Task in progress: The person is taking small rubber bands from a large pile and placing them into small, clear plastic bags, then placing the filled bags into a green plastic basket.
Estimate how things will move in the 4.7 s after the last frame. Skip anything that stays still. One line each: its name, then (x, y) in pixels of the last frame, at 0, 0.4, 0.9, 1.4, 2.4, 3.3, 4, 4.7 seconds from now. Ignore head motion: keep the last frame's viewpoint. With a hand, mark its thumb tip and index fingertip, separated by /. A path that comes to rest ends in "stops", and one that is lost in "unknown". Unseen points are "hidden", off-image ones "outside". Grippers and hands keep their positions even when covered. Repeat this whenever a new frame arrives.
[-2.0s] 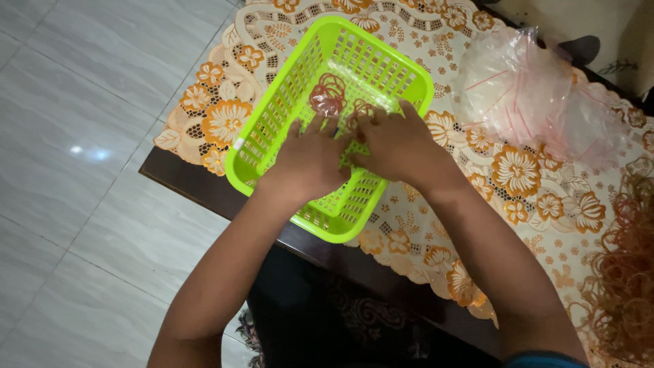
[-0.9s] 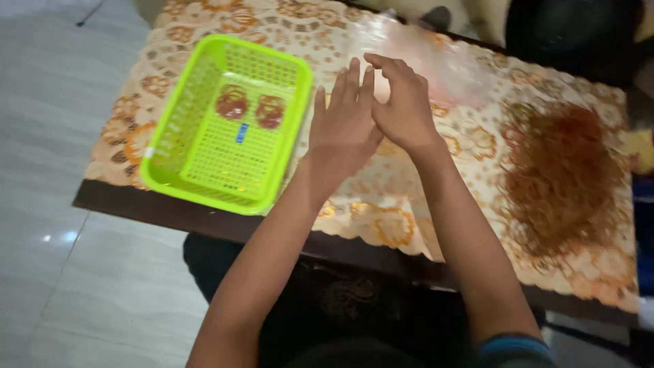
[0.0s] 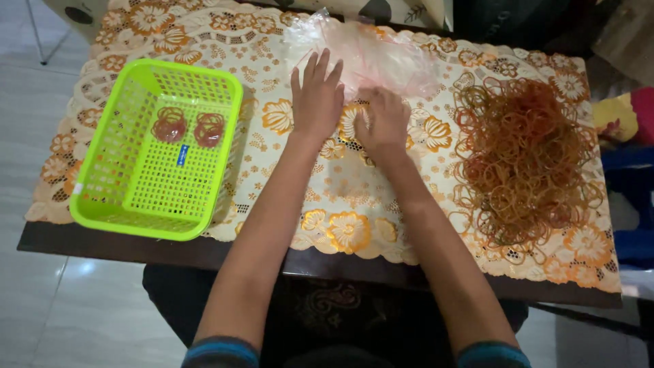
small clear zip bag: hidden hidden hidden hidden (328, 96) (381, 161) (389, 140) (391, 143)
left hand: (341, 86)/(340, 62) (345, 99)/(348, 97) (329, 97)/(330, 91) (330, 86)/(318, 70) (318, 94)/(311, 79) (374, 153)/(377, 152) (399, 159)/(391, 152) (385, 156)/(384, 130)
right hand: (360, 116)/(363, 93) (364, 89)/(372, 79) (345, 112)/(348, 95) (338, 101)/(339, 74) (339, 98)/(341, 96) (398, 156)/(392, 157) (391, 161)/(395, 158) (392, 158)/(391, 156)

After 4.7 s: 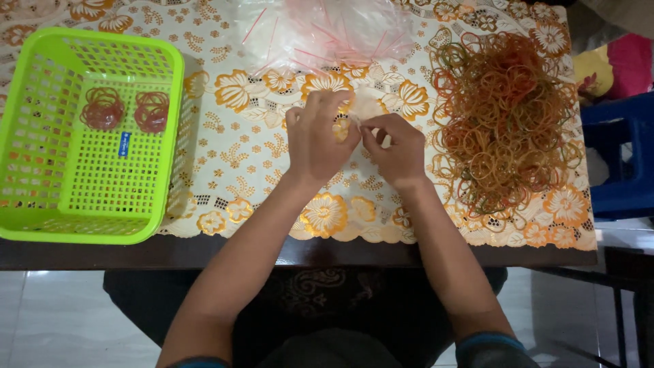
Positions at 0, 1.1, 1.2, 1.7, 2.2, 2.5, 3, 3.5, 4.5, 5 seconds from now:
small clear zip bag: (362, 108) (363, 112) (364, 109) (362, 113) (365, 106) (364, 110) (367, 112) (364, 120) (382, 132) (465, 166)
left hand: (356, 124)/(351, 93) (349, 121)/(350, 120) (350, 123)/(350, 115) (345, 125)/(353, 113) (372, 129)/(353, 101) (382, 130)/(387, 105) (380, 129)/(387, 109) (375, 129)/(383, 105) (398, 149)/(386, 100) (473, 152)/(485, 152)
right hand: (364, 126)/(363, 123) (375, 126)/(376, 120) (377, 125)/(377, 119) (371, 131)/(372, 123) (382, 121)/(386, 115) (382, 129)/(386, 121) (372, 133)/(378, 129) (366, 137)/(372, 136) (447, 105)/(441, 101) (543, 175)/(546, 164)

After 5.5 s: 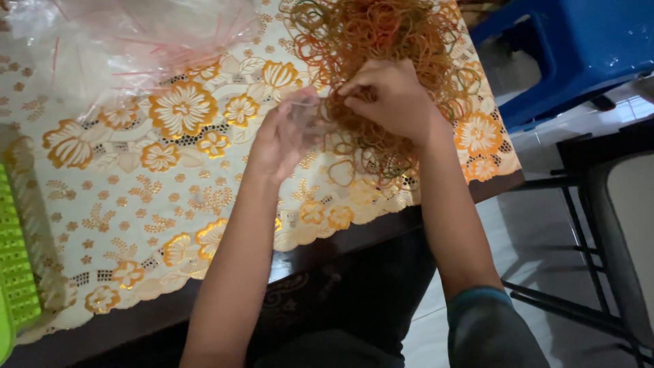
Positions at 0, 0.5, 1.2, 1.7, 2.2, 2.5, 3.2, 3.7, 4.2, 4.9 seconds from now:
small clear zip bag: (301, 123) (305, 122) (299, 119) (297, 118) (294, 117) (289, 117) (286, 117) (287, 119) (291, 122) (282, 121)
red rubber band: hidden hidden hidden (320, 84) (324, 80) (327, 87) (324, 97) (322, 106) (325, 104) (319, 102)
left hand: (287, 104)/(307, 94) (293, 102)/(318, 98) (286, 99)/(316, 91) (281, 95)/(314, 89) (275, 93)/(307, 88) (267, 91)/(298, 83) (265, 100)/(301, 86) (263, 101)/(302, 85) (266, 102)/(308, 87) (251, 101)/(304, 90)
right hand: (346, 101)/(341, 98) (349, 106)/(350, 99) (355, 75)/(355, 72) (325, 89)/(324, 82) (327, 88)/(331, 80) (334, 96)/(338, 89) (329, 108)/(328, 108) (326, 119)/(327, 119) (333, 108)/(328, 98) (322, 102)/(319, 83)

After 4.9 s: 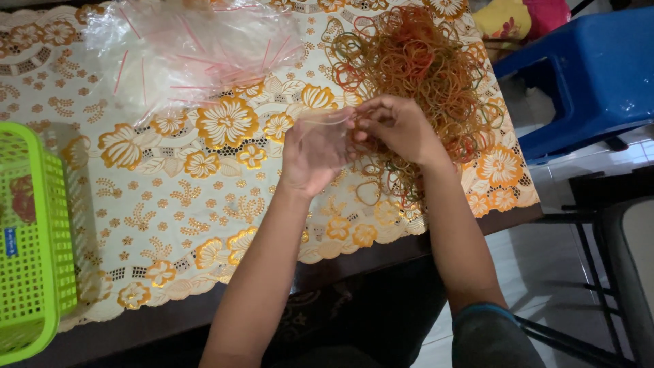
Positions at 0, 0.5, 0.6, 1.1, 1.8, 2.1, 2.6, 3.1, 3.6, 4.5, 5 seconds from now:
small clear zip bag: (323, 140) (315, 136) (318, 138) (346, 155) (357, 162) (354, 163) (353, 163) (353, 160) (325, 136) stops
red rubber band: (356, 125) (357, 139) (355, 145) (386, 161) (366, 139) (362, 145) (356, 156) (351, 165) (323, 149) stops
left hand: (298, 121)/(346, 114) (288, 112)/(333, 104) (292, 115)/(332, 108) (333, 132)/(360, 136) (358, 136)/(377, 146) (362, 142)/(375, 152) (363, 140)/(377, 148) (357, 132)/(373, 155) (300, 108)/(347, 111) (308, 106)/(349, 110) (308, 105)/(347, 110)
right hand: (359, 125)/(357, 108) (365, 135)/(355, 135) (362, 148)/(355, 153) (392, 166)/(390, 168) (367, 139)/(368, 155) (364, 150)/(370, 173) (357, 166)/(363, 174) (373, 153)/(359, 141) (398, 100)/(398, 93) (387, 100)/(387, 96) (376, 108)/(368, 111)

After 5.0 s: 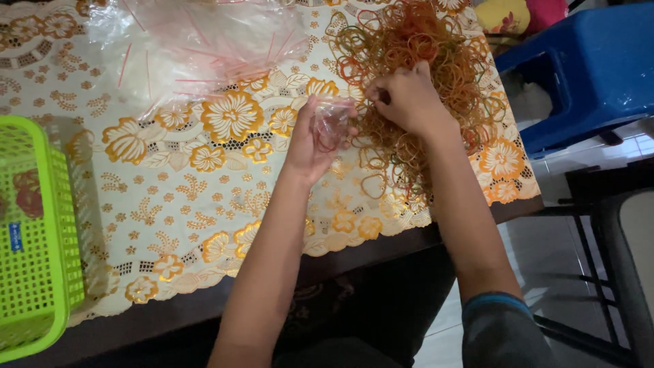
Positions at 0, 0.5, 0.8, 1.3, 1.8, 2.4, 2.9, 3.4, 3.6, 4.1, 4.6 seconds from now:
small clear zip bag: (331, 124) (323, 119) (312, 112) (316, 111) (312, 112) (321, 126) (324, 131) (328, 133) (333, 135) (334, 139) (334, 150)
red rubber band: (327, 137) (320, 131) (314, 124) (313, 122) (310, 122) (317, 136) (322, 139) (321, 143) (326, 146) (326, 152) hidden
red rubber band: (352, 71) (352, 71) (352, 71) (350, 72) (350, 70) (363, 109) (371, 111) (360, 141) (371, 139) (383, 99) (344, 131)
left hand: (313, 97)/(352, 102) (300, 91)/(340, 93) (287, 90)/(329, 86) (293, 91)/(332, 86) (287, 91)/(325, 86) (282, 93)/(340, 86) (278, 99)/(349, 94) (287, 97)/(355, 98) (308, 106)/(363, 113) (324, 105)/(366, 121) (341, 117)/(360, 129)
right hand: (380, 100)/(372, 104) (366, 91)/(361, 85) (357, 48)/(359, 44) (347, 87)/(354, 83) (357, 72)/(361, 79) (364, 118)/(366, 114) (384, 101)/(382, 100) (362, 140)/(358, 147) (369, 150)/(366, 152) (375, 108)/(371, 99) (350, 126)/(356, 148)

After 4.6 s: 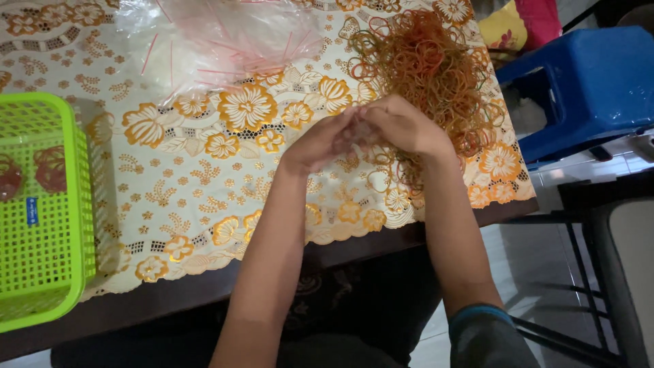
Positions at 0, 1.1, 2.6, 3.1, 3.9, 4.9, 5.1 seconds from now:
small clear zip bag: (347, 137) (348, 140) (383, 110) (390, 108) (389, 105) (383, 110) (385, 109)
left hand: (357, 106)/(372, 119) (356, 113)/(368, 129) (362, 83)/(403, 97) (373, 79)/(412, 94) (373, 77)/(413, 91) (365, 81)/(408, 95) (366, 79)/(410, 94)
right hand: (363, 116)/(368, 137) (364, 129)/(358, 139) (454, 103)/(450, 98) (459, 91)/(460, 92) (505, 81)/(488, 76) (436, 109)/(438, 102) (438, 107)/(438, 102)

